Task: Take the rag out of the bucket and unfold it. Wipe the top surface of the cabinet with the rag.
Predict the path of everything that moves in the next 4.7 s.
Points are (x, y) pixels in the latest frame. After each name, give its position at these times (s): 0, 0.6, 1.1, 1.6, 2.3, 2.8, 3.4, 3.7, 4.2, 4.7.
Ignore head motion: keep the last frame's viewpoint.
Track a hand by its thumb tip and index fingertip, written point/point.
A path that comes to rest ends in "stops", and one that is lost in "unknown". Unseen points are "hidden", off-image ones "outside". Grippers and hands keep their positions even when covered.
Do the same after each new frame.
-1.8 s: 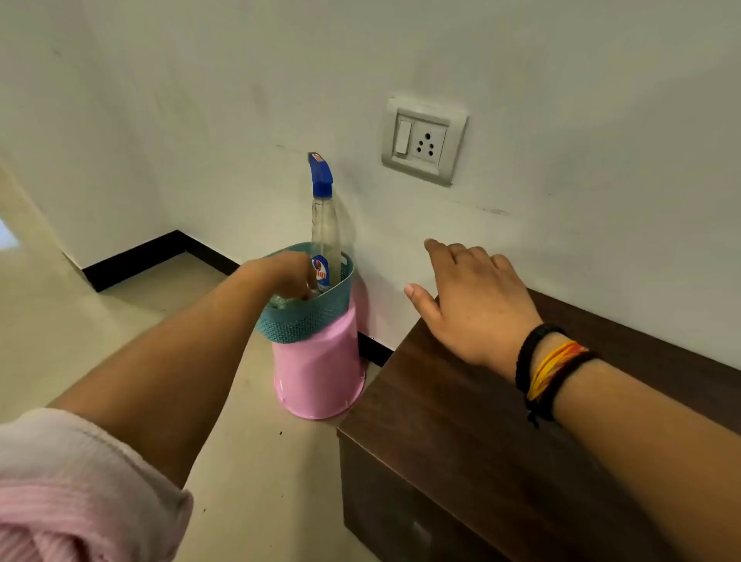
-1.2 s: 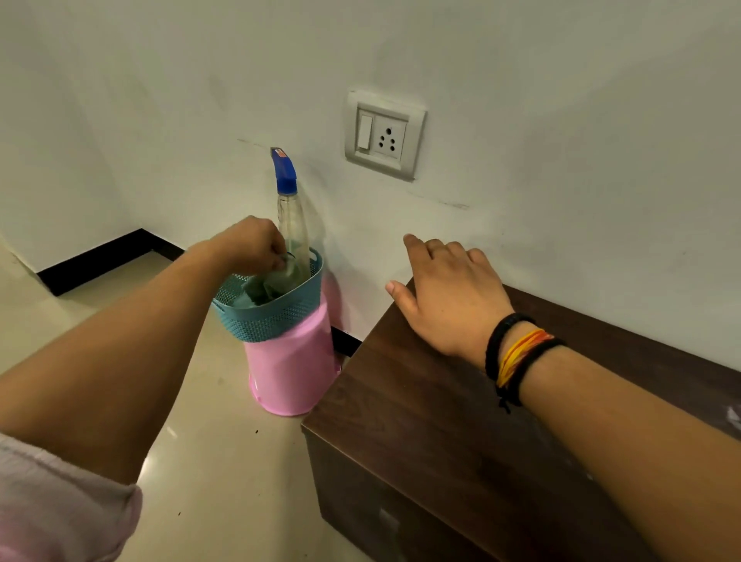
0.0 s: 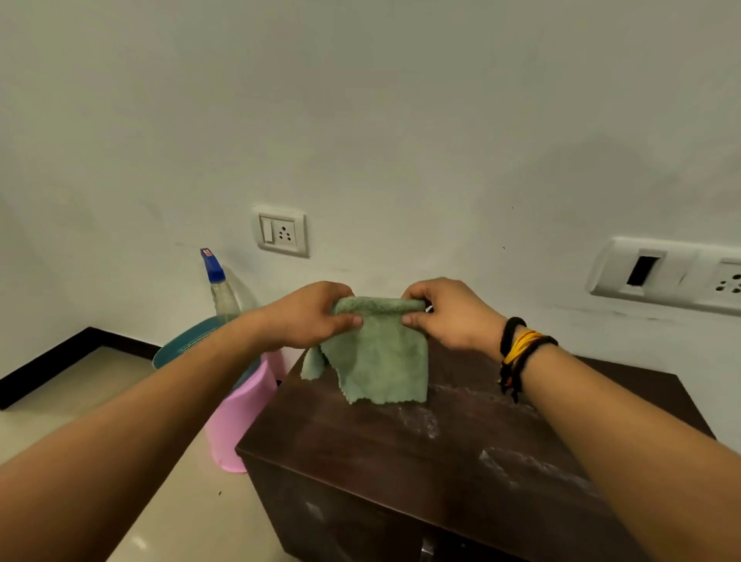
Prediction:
green cleaning rag: (377, 350) (348, 338) (354, 340) (341, 327) (339, 339) (364, 380) (321, 402) (316, 399) (371, 387) (387, 435)
left hand: (363, 319)/(354, 321) (338, 367)/(349, 359) (382, 355)/(384, 337) (368, 333)/(364, 311) (367, 345)/(358, 320) (396, 394)/(398, 360) (361, 408)/(357, 370) (354, 406)/(351, 369) (408, 395)/(409, 360) (434, 453)/(431, 405)
right hand: (403, 317)/(400, 317) (393, 347)/(374, 345) (417, 358)/(415, 343) (409, 379)/(417, 338) (419, 368)/(417, 339) (423, 365)/(417, 338) (426, 369)/(420, 341) (427, 370)/(421, 341) (435, 366)/(426, 338) (447, 373)/(438, 346)

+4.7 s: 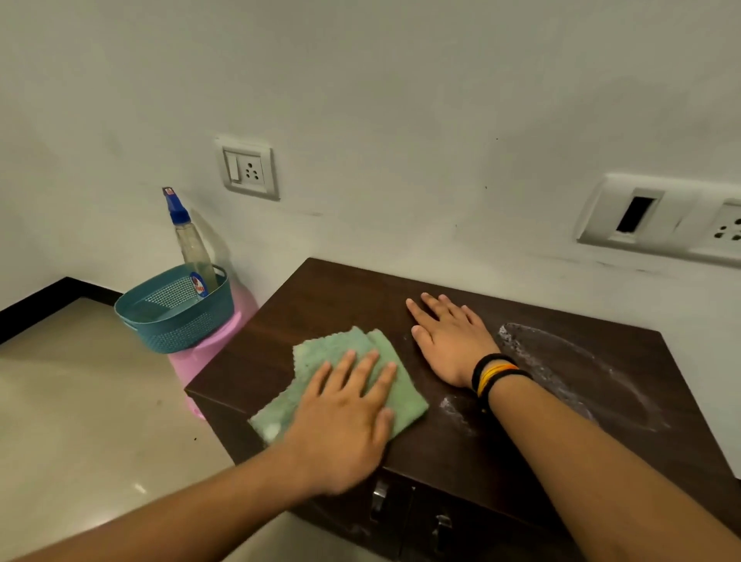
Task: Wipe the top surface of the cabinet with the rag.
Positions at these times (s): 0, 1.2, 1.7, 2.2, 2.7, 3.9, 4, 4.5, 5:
green cleaning rag: (343, 380) (365, 289) (398, 316) (407, 299) (394, 321) (432, 356) (392, 358) (456, 406) (422, 368)
left hand: (391, 399)/(393, 352) (392, 296)/(388, 270) (431, 328)/(431, 298) (436, 312)/(438, 285) (427, 335)/(427, 304) (464, 367)/(467, 336) (430, 372)/(428, 335) (497, 425)/(501, 379) (465, 383)/(460, 342)
right hand: (417, 323)/(411, 296) (442, 322)/(438, 295) (453, 319)/(452, 291) (479, 327)/(476, 297) (486, 326)/(480, 297) (488, 329)/(486, 301) (488, 333)/(485, 304) (490, 331)/(487, 303) (499, 337)/(494, 311)

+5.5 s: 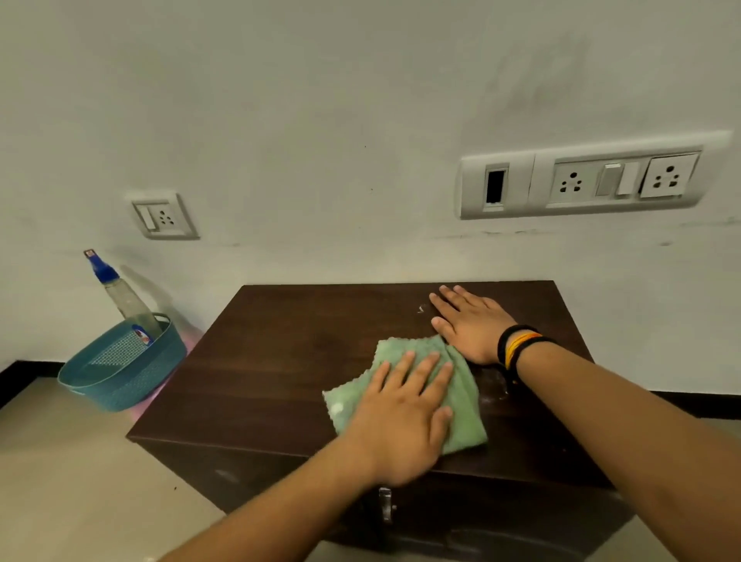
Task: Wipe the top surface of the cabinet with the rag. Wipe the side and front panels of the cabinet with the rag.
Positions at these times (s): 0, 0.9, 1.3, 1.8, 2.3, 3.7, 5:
green cleaning rag: (411, 388) (446, 367) (443, 343) (478, 306) (457, 314) (279, 398) (171, 444)
left hand: (447, 404)/(447, 355) (489, 367)/(469, 327) (482, 340)/(466, 309) (517, 310)/(510, 285) (496, 313)/(478, 288) (320, 394)/(311, 359) (174, 454)/(140, 448)
right hand: (434, 315)/(432, 291) (511, 313)/(504, 288) (517, 312)/(505, 286) (543, 304)/(526, 284) (594, 278)/(559, 271) (434, 408)/(443, 358) (233, 446)/(224, 398)

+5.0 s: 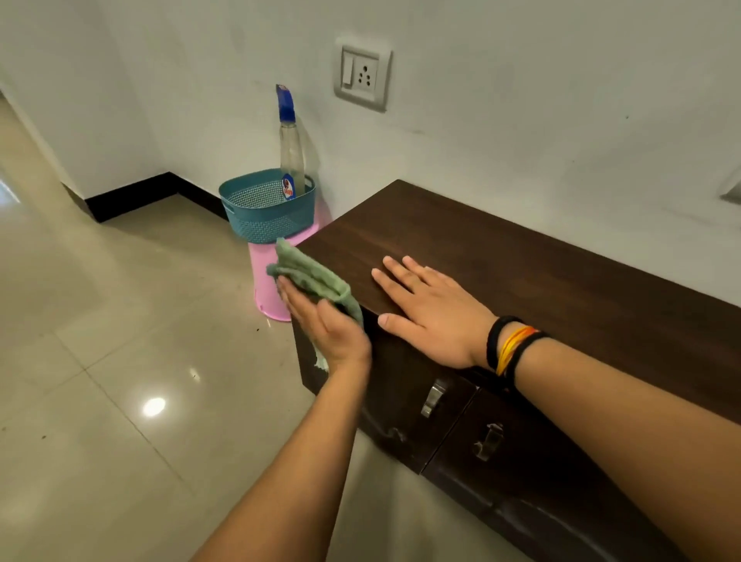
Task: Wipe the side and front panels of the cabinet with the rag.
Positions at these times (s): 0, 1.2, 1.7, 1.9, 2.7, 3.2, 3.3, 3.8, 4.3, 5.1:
green cleaning rag: (315, 285) (303, 333) (323, 333) (343, 387) (382, 415) (363, 378) (348, 344) (365, 394) (400, 423) (398, 423)
left hand: (320, 294)/(287, 275) (298, 335)/(282, 332) (310, 330)/(290, 324) (319, 372)/(310, 372) (362, 402)/(352, 406) (365, 376)/(336, 364) (359, 349)/(326, 330) (361, 390)/(338, 384) (395, 419)/(366, 412) (396, 425)/(373, 421)
right hand: (379, 313)/(375, 268) (343, 308)/(320, 262) (352, 318)/(320, 263) (354, 318)/(321, 261) (355, 318)/(321, 263) (353, 319)/(320, 263) (353, 319)/(321, 263) (351, 315)/(321, 263) (350, 314)/(322, 262) (448, 368)/(423, 315)

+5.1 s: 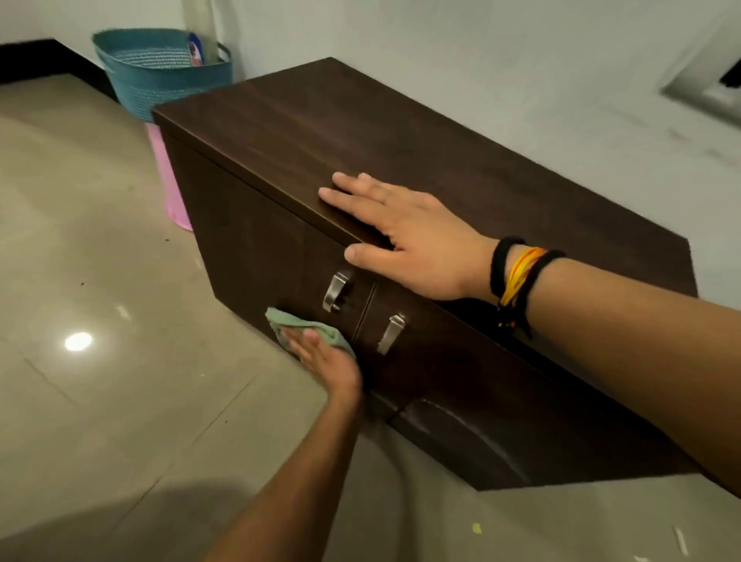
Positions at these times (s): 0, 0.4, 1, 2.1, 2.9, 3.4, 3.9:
green cleaning rag: (310, 331) (412, 385) (493, 403) (538, 455) (516, 457) (437, 425) (391, 406)
left hand: (307, 332)/(285, 329) (444, 394)/(400, 359) (521, 446)/(561, 422) (562, 468)/(590, 445) (562, 480)/(526, 431) unknown
right hand: (346, 246)/(325, 186) (483, 297)/(449, 245) (519, 297)/(476, 254) (580, 368)/(534, 303) (559, 368)/(521, 291) stops

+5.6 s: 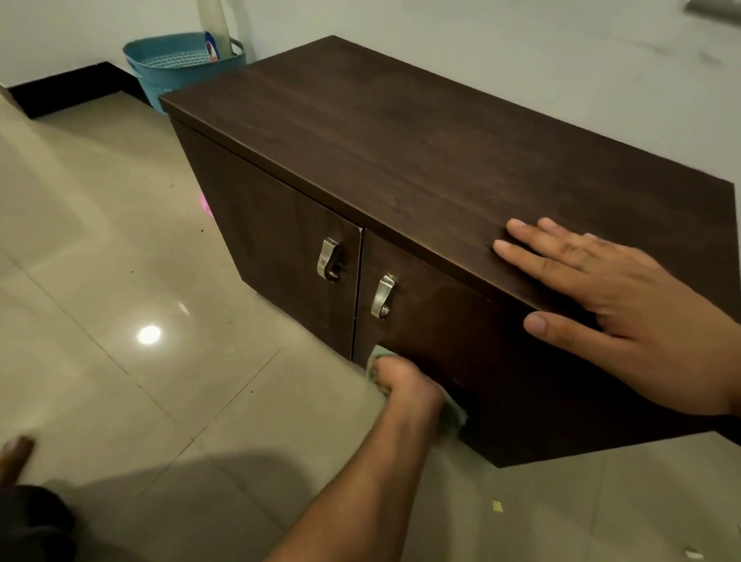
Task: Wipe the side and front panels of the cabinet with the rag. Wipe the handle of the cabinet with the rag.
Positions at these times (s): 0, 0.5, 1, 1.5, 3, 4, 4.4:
green cleaning rag: hidden (367, 337) (404, 353) (267, 230) (328, 273) (333, 278) (323, 266)
right hand: (534, 314)/(499, 237) (532, 309)/(498, 233) (531, 308)/(499, 237) (480, 297)/(467, 214) (348, 269)/(338, 261) (350, 278)/(337, 269) (352, 274)/(335, 266)

